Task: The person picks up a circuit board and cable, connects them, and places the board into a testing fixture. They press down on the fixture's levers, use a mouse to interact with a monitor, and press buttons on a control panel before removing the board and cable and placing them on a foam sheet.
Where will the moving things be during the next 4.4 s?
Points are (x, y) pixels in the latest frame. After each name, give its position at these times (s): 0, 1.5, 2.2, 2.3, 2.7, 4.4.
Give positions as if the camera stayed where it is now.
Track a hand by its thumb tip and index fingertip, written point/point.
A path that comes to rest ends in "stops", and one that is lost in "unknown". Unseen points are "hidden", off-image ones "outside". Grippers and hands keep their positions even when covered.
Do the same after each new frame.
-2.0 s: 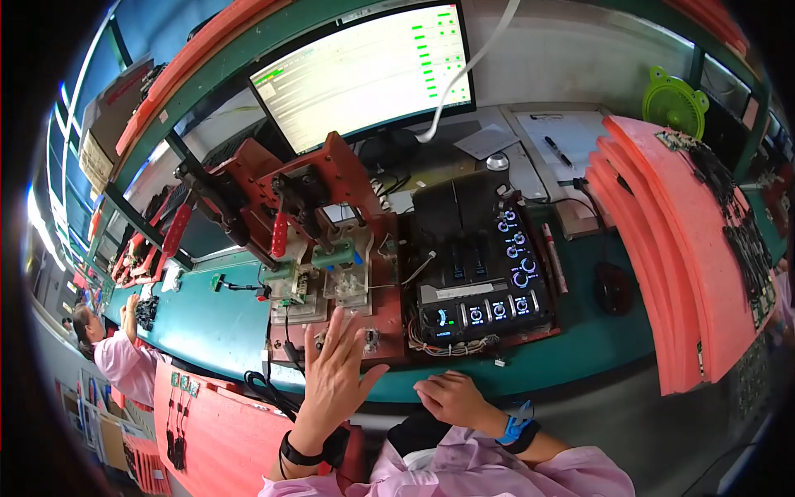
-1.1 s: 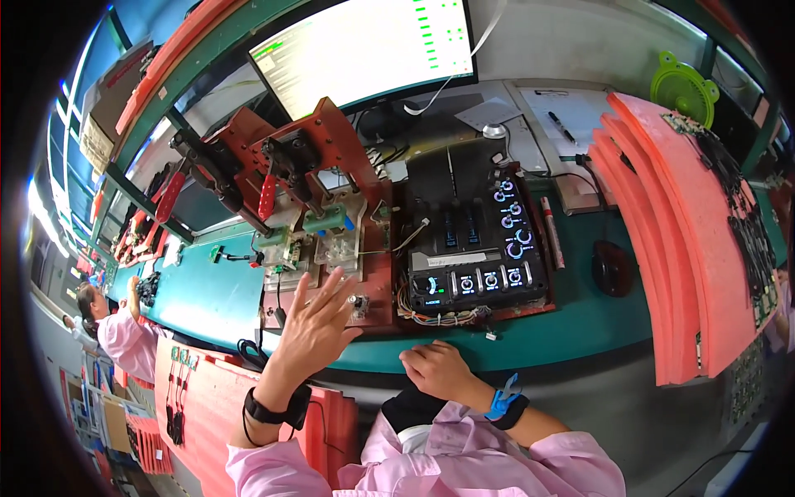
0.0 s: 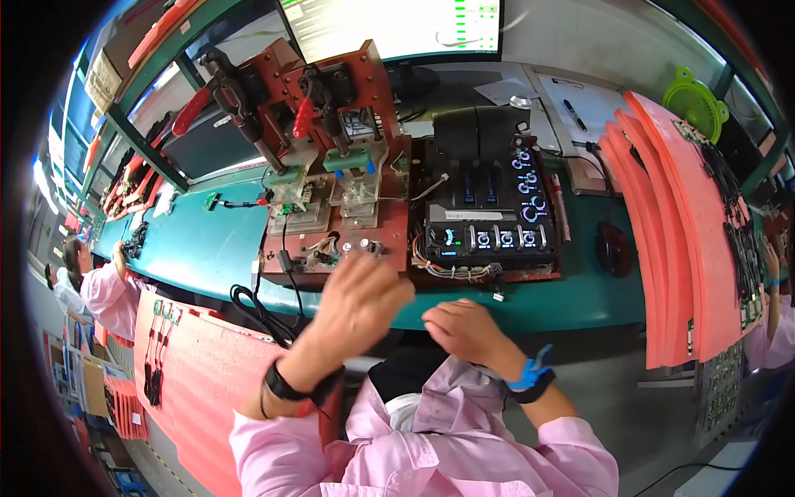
left hand: (406, 298)/(400, 295) (446, 293)/(433, 300) (434, 296)/(418, 304) (433, 299)/(416, 308) (436, 302)/(419, 311) (390, 328)/(383, 322)
right hand: (429, 325)/(431, 321) (511, 217)/(501, 199) (546, 222)/(549, 216) (562, 221)/(563, 211) (592, 217)/(595, 208) (537, 175)/(552, 177)

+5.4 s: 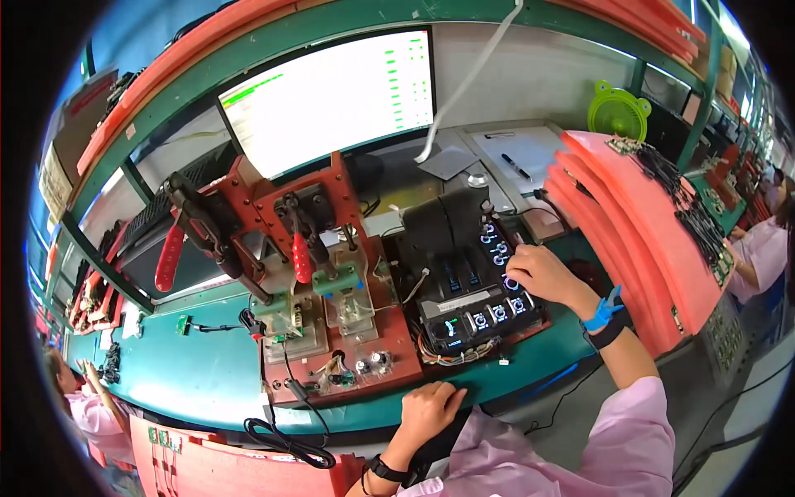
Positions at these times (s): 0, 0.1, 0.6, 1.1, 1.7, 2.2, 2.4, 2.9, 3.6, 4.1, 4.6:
black throttle lever: (425, 227) (425, 227) (425, 227) (425, 227) (425, 227) (425, 227) (425, 227) (425, 227) (420, 224) (439, 258) (429, 223)
right hand: (513, 271)/(515, 268) (509, 265)/(514, 264) (506, 280)/(513, 274) (509, 279)/(515, 272) (495, 250)/(498, 246) (488, 233)/(489, 232) (486, 227)/(487, 224) (458, 187)/(457, 163) (392, 202)/(407, 198) (437, 305)/(439, 245) (417, 201)/(438, 180)

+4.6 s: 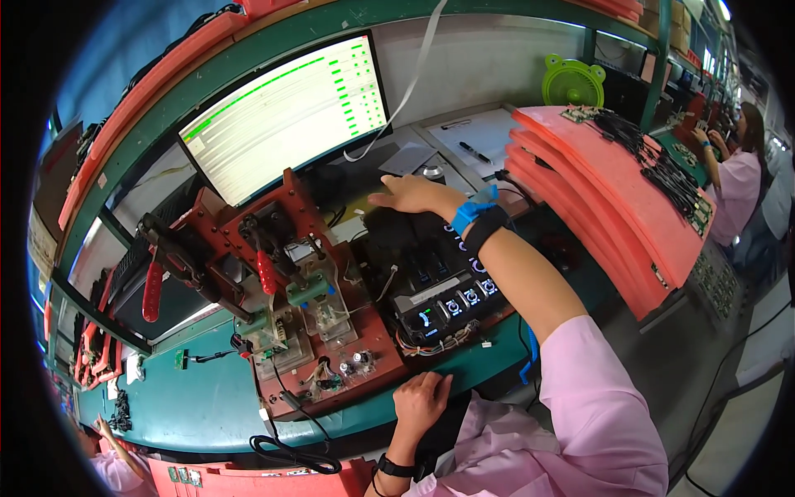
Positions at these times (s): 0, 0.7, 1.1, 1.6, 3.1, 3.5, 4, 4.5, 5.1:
black throttle lever: (386, 227) (378, 243) (375, 240) (377, 232) hidden hidden hidden hidden hidden
left hand: (450, 379)/(438, 385) (450, 381)/(439, 388) (449, 378)/(438, 385) (447, 380)/(436, 386) (435, 385)/(419, 383) (432, 384)/(416, 385) (427, 382)/(417, 388) (425, 379)/(419, 386) (428, 382)/(411, 391)
right hand: (373, 208)/(392, 184) (351, 240)/(367, 214) (347, 229)/(362, 218) (335, 218)/(355, 210) (335, 225)/(337, 218) (336, 226)/(338, 222) (336, 228)/(338, 220) stops

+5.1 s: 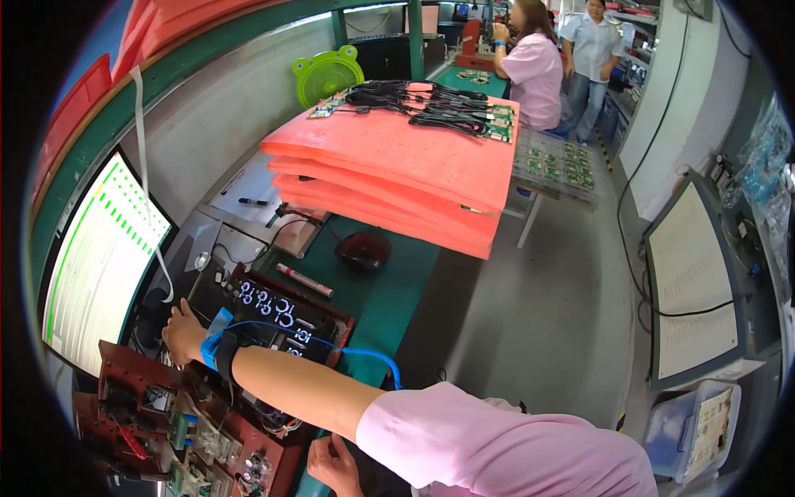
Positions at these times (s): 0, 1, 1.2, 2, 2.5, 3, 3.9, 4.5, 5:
left hand: (337, 436)/(331, 451) (336, 441)/(323, 440) (341, 439)/(326, 436) (334, 436)/(334, 446) (332, 438)/(331, 447) (331, 438)/(331, 448) (331, 438)/(331, 447) (331, 441)/(331, 448) (339, 435)/(338, 443)

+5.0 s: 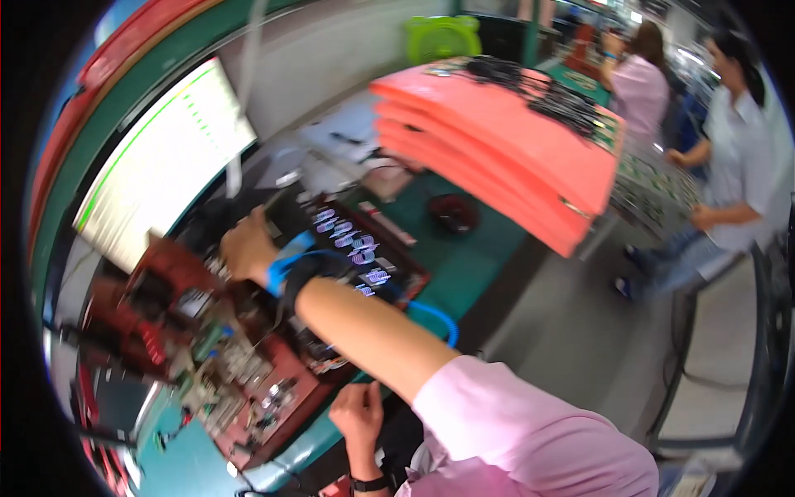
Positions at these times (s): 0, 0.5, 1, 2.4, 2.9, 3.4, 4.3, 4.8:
right hand: (230, 265)/(233, 254) (235, 259)/(236, 237) (443, 216)/(443, 190) unknown

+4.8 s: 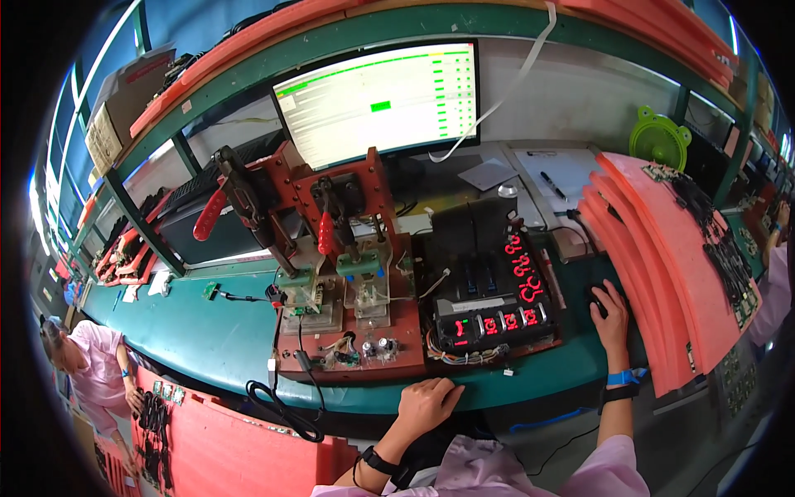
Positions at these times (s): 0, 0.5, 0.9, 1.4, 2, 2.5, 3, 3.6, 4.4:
toggle clamp lever with red handle: (210, 214) (210, 214) (210, 214) (210, 214) (210, 214) (210, 214) (210, 214) (191, 234) (255, 108)
black and red computer mouse: (601, 302) (596, 303) (606, 297) (621, 305) (603, 306) (602, 300) (602, 305) (538, 363) (538, 363)
left hand: (461, 389)/(448, 393) (459, 391)/(446, 394) (441, 384)/(429, 389) (439, 379)/(427, 387) (413, 412)/(404, 401) (272, 381)/(259, 378) (282, 382)/(270, 383) (204, 251)/(185, 211) (224, 143)/(220, 134)
right hand: (594, 307)/(596, 290) (593, 306)/(594, 289) (577, 301)/(581, 285) (581, 300)/(585, 285) (590, 304)/(594, 287) (590, 301)/(591, 285) (596, 300)/(599, 285) (395, 443)/(379, 421) (348, 435)/(329, 396)

